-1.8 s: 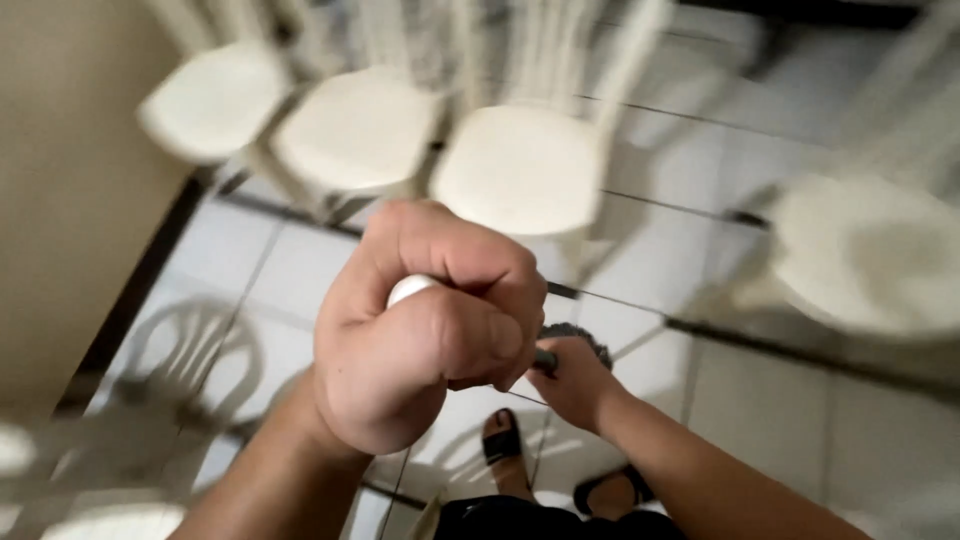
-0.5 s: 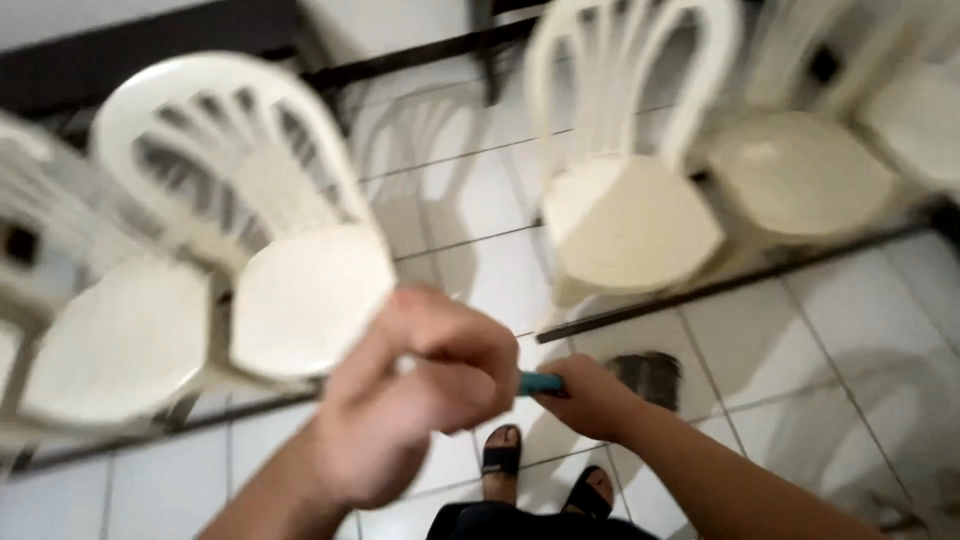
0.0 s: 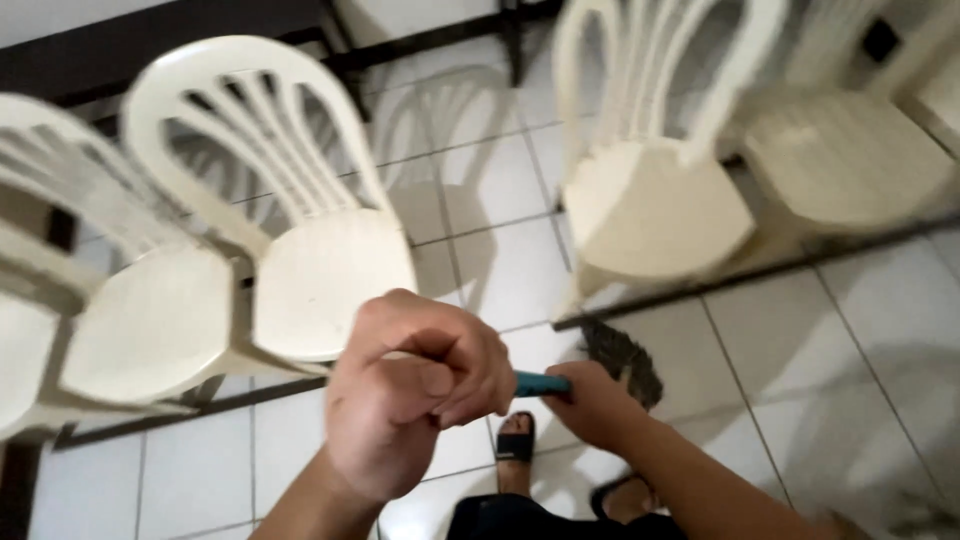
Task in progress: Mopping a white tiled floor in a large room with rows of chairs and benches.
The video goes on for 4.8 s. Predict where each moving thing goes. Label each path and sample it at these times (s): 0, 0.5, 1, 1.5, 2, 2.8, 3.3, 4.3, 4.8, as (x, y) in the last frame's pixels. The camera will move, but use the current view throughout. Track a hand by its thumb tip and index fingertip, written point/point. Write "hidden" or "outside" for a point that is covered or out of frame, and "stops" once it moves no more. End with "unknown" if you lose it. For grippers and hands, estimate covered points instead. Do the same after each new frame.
mop with teal handle and gray head: (552, 384) (809, 485) (744, 428) (577, 369) (756, 422) (783, 368) (708, 313) outside (816, 322)
left hand: (425, 391)/(433, 411) (824, 525)/(813, 526) (820, 468)/(793, 457) (591, 338)/(577, 322) (821, 420)/(831, 409) (820, 354)/(831, 352) (787, 287)/(784, 338) outside outside
right hand: (545, 397)/(555, 399) (753, 479)/(758, 470) (691, 426)/(692, 424) (544, 382)/(547, 382) (693, 427)/(689, 411) (723, 387)/(733, 382) (602, 358)/(591, 360) (887, 364)/(875, 356) (729, 364)/(741, 363)

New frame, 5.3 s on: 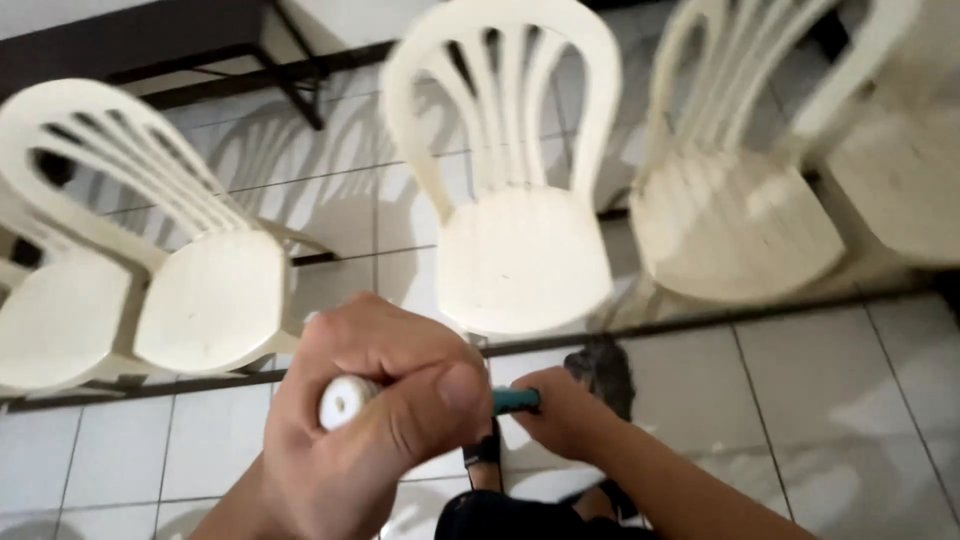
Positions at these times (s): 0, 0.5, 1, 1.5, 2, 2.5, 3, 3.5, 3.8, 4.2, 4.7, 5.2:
mop with teal handle and gray head: (522, 399) (801, 486) (838, 521) (580, 404) (466, 393) outside outside (520, 525) (408, 430) (289, 418) outside outside
left hand: (471, 386)/(462, 430) (868, 510)/(838, 488) outside (523, 367)/(514, 409) (349, 360)/(326, 403) outside outside outside (170, 446)/(175, 432) outside outside outside
right hand: (512, 410)/(531, 416) (752, 488)/(745, 467) (773, 497)/(777, 499) (582, 417)/(583, 408) (478, 394)/(490, 398) (606, 512)/(609, 508) (599, 505)/outside (548, 490)/(561, 515) (439, 411)/(443, 404) (324, 401)/(319, 395) (471, 531)/outside outside

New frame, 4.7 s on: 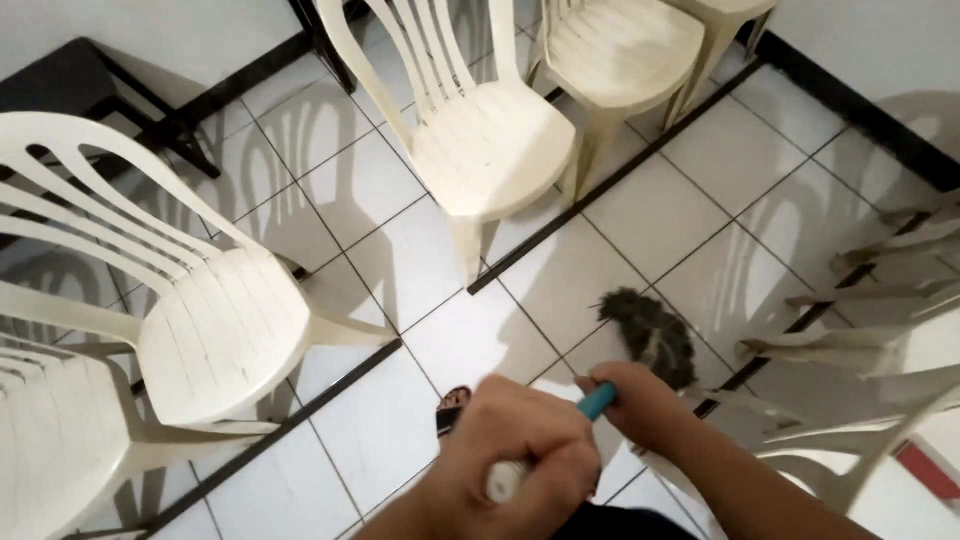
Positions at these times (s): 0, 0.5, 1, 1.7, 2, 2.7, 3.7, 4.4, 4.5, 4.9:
mop with teal handle and gray head: (602, 396) (669, 439) (518, 511) outside (609, 453) (644, 460) outside (601, 451) (603, 500) outside
left hand: (584, 464)/(564, 483) outside outside outside outside outside outside outside outside outside
right hand: (580, 388)/(597, 396) (638, 411)/(662, 418) (518, 493)/(516, 482) outside (585, 425)/(596, 417) (623, 407)/(620, 399) outside (592, 394)/(591, 388) (584, 422)/(578, 426) outside

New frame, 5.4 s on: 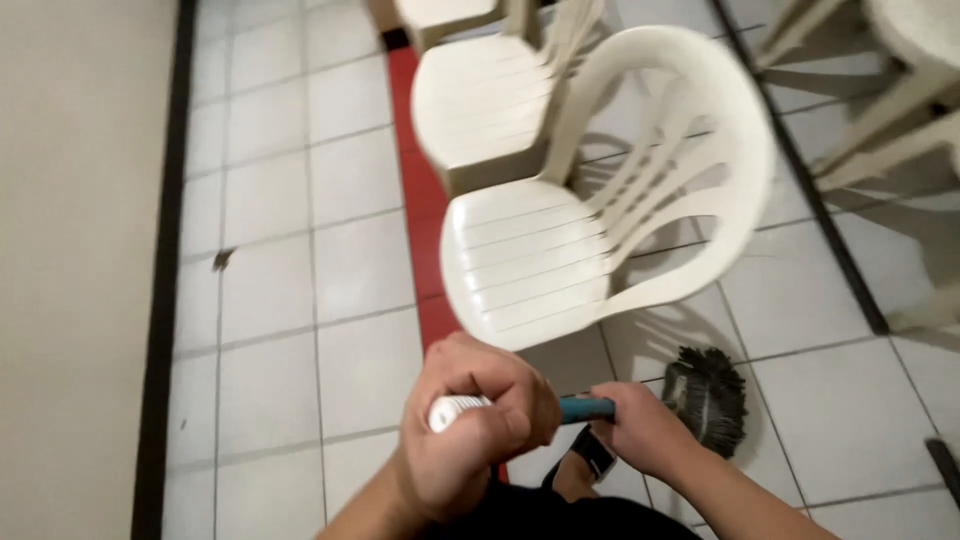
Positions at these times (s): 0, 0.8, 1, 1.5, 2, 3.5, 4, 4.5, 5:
mop with teal handle and gray head: (594, 408) (666, 440) (568, 410) (463, 405) (645, 472) (260, 461) outside outside outside
left hand: (502, 437)/(480, 444) (587, 450)/(563, 459) (468, 418)/(446, 423) (295, 417)/(288, 424) (557, 514)/(542, 516) outside outside outside outside
right hand: (595, 422)/(599, 417) (679, 447)/(679, 442) (573, 428)/(569, 412) (503, 420)/(511, 415) (640, 467)/(658, 471) (322, 440)/(326, 435) (389, 503)/(385, 505) outside outside

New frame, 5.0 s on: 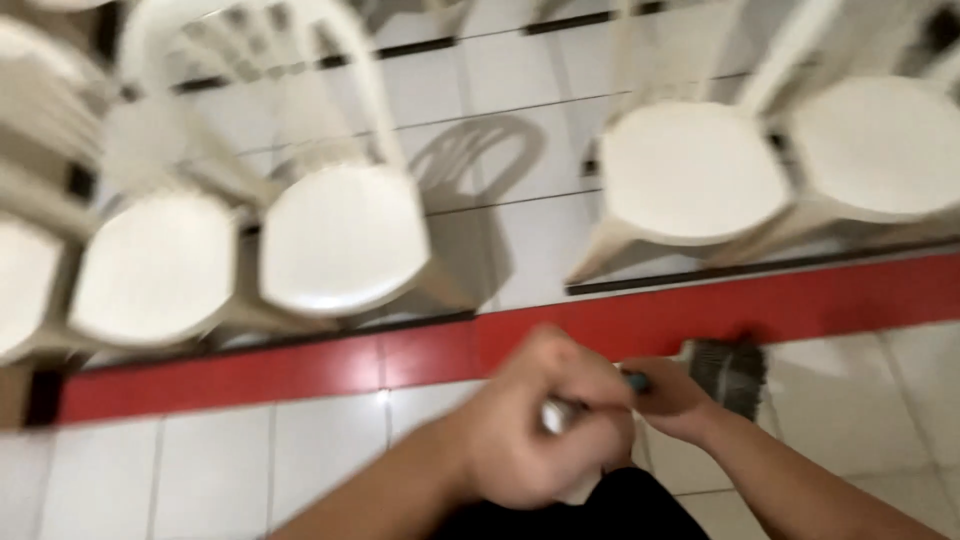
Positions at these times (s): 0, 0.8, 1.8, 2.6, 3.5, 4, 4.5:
mop with teal handle and gray head: (638, 382) (637, 464) outside (416, 514) outside outside outside
left hand: (608, 429)/(597, 451) (669, 504)/(634, 508) outside (200, 469)/(172, 516) unknown
right hand: (621, 396)/(620, 383) (598, 450)/(597, 444) (541, 516)/(547, 495) (459, 481)/(462, 467) outside outside outside

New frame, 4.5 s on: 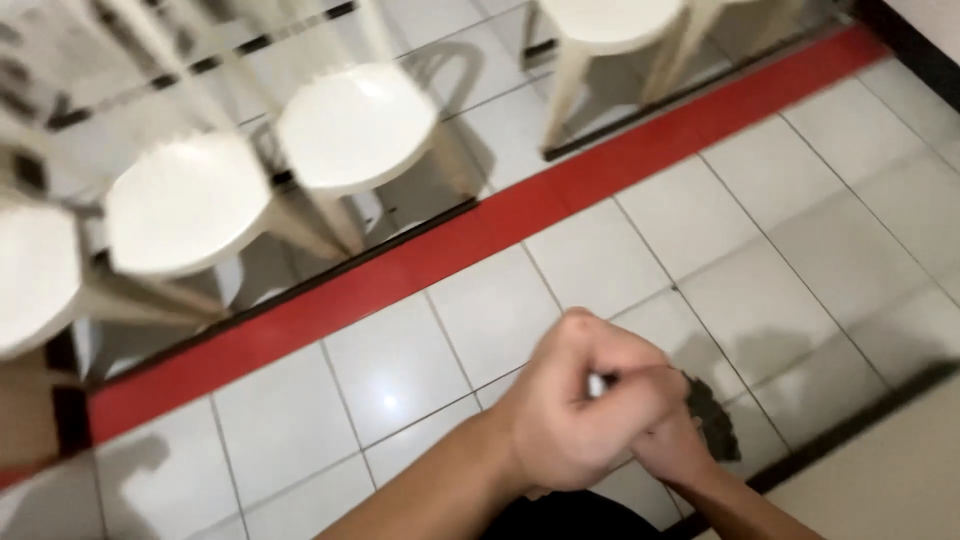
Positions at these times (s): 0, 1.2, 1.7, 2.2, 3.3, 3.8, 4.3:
mop with teal handle and gray head: (684, 402) (504, 387) (730, 444) (613, 482) (661, 491) (535, 491) outside
left hand: (668, 381)/(671, 435) (423, 363)/(415, 446) (741, 517)/outside outside outside outside outside
right hand: (607, 406)/(608, 395) (501, 376)/(516, 381) (684, 460)/(682, 456) (559, 452)/(553, 442) (632, 509)/(630, 503) (507, 464)/(502, 463) outside

